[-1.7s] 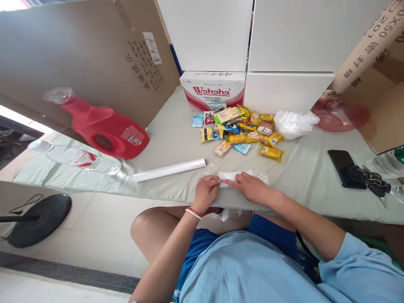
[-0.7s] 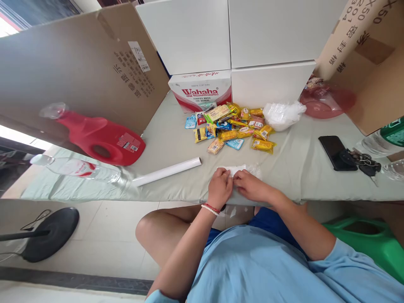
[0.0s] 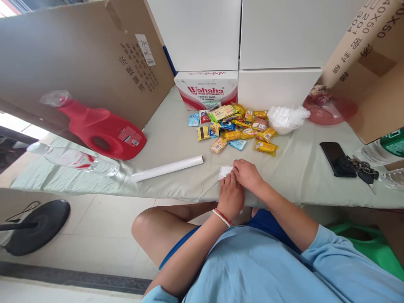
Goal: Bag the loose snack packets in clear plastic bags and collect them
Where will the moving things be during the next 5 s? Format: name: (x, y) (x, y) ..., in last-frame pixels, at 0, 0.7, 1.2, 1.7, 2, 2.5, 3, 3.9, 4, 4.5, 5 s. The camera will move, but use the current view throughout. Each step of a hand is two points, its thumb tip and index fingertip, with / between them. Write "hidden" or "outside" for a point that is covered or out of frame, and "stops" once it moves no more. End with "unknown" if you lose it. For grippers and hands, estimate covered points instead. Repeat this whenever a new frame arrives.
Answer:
small white snack packet wrapped in clear plastic: (227, 173) (229, 170) (355, 96) (316, 109) (317, 111) stops
clear plastic bag: hidden hidden hidden hidden hidden (287, 138) (253, 186) (253, 179) (253, 181) (253, 192) (260, 190)
left hand: (238, 190)/(241, 177) (233, 171)/(228, 172) (219, 180)/(220, 178) (219, 181)/(223, 178) (219, 181)/(223, 178) (223, 179)/(226, 180) (244, 188)/(239, 189) (236, 187)/(231, 189) (235, 188)/(230, 187) (258, 180)/(255, 181) (253, 187)/(248, 189)
right hand: (236, 168)/(235, 170) (234, 176)/(232, 170) (349, 105)/(357, 100) (317, 90)/(321, 87) (297, 100)/(296, 100) (286, 137)/(287, 140) (268, 177)/(268, 178) (270, 190)/(264, 190) (272, 189)/(267, 190) (264, 198)/(256, 199) (272, 180)/(270, 181)

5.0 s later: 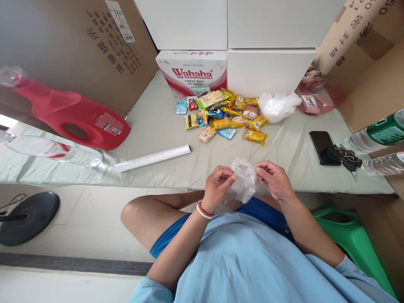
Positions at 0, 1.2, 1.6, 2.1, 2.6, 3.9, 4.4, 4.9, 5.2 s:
clear plastic bag: (244, 179) (249, 169) (241, 170) (231, 170) (234, 170) (227, 166) (223, 164) (230, 163) (238, 163)
left hand: (236, 176)/(232, 179) (224, 175)/(223, 179) (219, 176)/(216, 169) (204, 163)/(206, 172) (216, 179)/(206, 161) (194, 158)/(196, 163) (199, 168)/(208, 167) (208, 154)/(206, 154) (220, 150)/(220, 152)
right hand: (255, 169)/(255, 170) (266, 169)/(267, 171) (258, 181)/(258, 181) (255, 176)/(256, 179) (262, 176)/(265, 179) (249, 149)/(250, 146) (237, 170)/(226, 167) (223, 188)/(208, 184) (215, 175)/(208, 170)

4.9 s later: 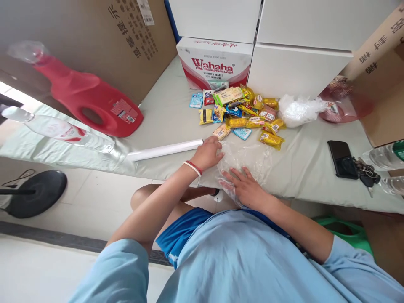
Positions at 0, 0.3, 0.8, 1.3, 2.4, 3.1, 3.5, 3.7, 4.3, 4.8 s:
green-edged cracker packet: (229, 95) (229, 95) (229, 95) (229, 95) hidden (233, 146) (233, 159) (236, 162) (238, 165) (237, 167)
left hand: (224, 153)/(221, 152) (237, 150)/(236, 152) (213, 172)/(220, 159) (214, 176)/(218, 157) (216, 176)/(219, 159) (216, 176)/(220, 159) (221, 182)/(219, 157) (222, 183)/(219, 157) (218, 191)/(217, 162) (212, 191)/(217, 163)
right hand: (235, 188)/(220, 183) (227, 175)/(220, 168) (254, 178)/(247, 172) (247, 115)/(242, 116) unknown

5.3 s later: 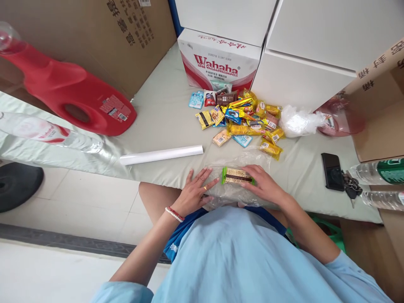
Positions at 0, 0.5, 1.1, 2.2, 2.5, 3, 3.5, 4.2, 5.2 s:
clear plastic bag: (239, 180) (239, 173) (240, 166) (239, 175) (240, 176) (246, 173) (240, 171) (235, 171) (264, 174)
green-edged cracker packet: (237, 176) (239, 176) (243, 174) (238, 175) (238, 176) (243, 173) (240, 171) (235, 171) (265, 174)
left hand: (213, 196)/(219, 179) (210, 176)/(211, 182) (230, 182)/(239, 175) (210, 164)/(207, 162) (220, 176)/(217, 178) (245, 190)/(248, 179) (241, 188)/(248, 181) (236, 175)/(231, 169) (257, 168)/(261, 166)
right hand: (242, 188)/(238, 170) (262, 182)/(258, 183) (257, 160)/(255, 152) (242, 191)/(229, 181) (243, 194)/(233, 186) (261, 176)/(259, 169) (251, 170)/(251, 172) (242, 173)/(237, 174) (267, 176)/(259, 168)

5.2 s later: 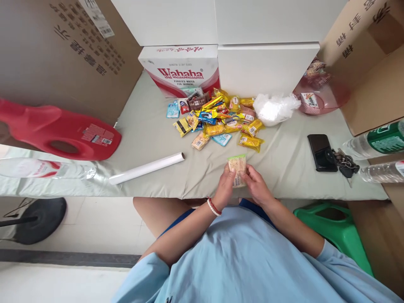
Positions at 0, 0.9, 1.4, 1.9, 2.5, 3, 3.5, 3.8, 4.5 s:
clear plastic bag: (237, 170) hidden hidden hidden hidden (305, 117) stops
green-edged cracker packet: (237, 170) hidden hidden hidden hidden (305, 117) stops
clear plastic bag: hidden hidden hidden hidden (283, 103) (224, 180) (221, 174) (226, 177) (231, 180)
left hand: (230, 166)/(239, 163) (212, 173)/(210, 167) (211, 174)/(211, 167) (210, 173)/(211, 168) (205, 174)/(208, 172) (225, 180)/(226, 185) (203, 177)/(207, 183) (215, 185)/(211, 174) (217, 173)/(219, 176)

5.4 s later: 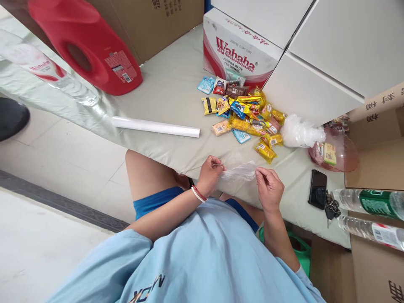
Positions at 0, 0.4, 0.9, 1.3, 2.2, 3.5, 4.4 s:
clear plastic bag: (239, 173) (237, 181) (237, 178) (237, 176) (223, 163) (238, 173) (236, 163)
left hand: (223, 167)/(218, 163) (237, 173)/(234, 172) unknown
right hand: (258, 173)/(255, 169) (254, 177)/(253, 169) (250, 177)/(250, 178) (241, 172)/(243, 172) (253, 182)/(249, 179) (276, 161)/(276, 161) (245, 174)/(250, 163)

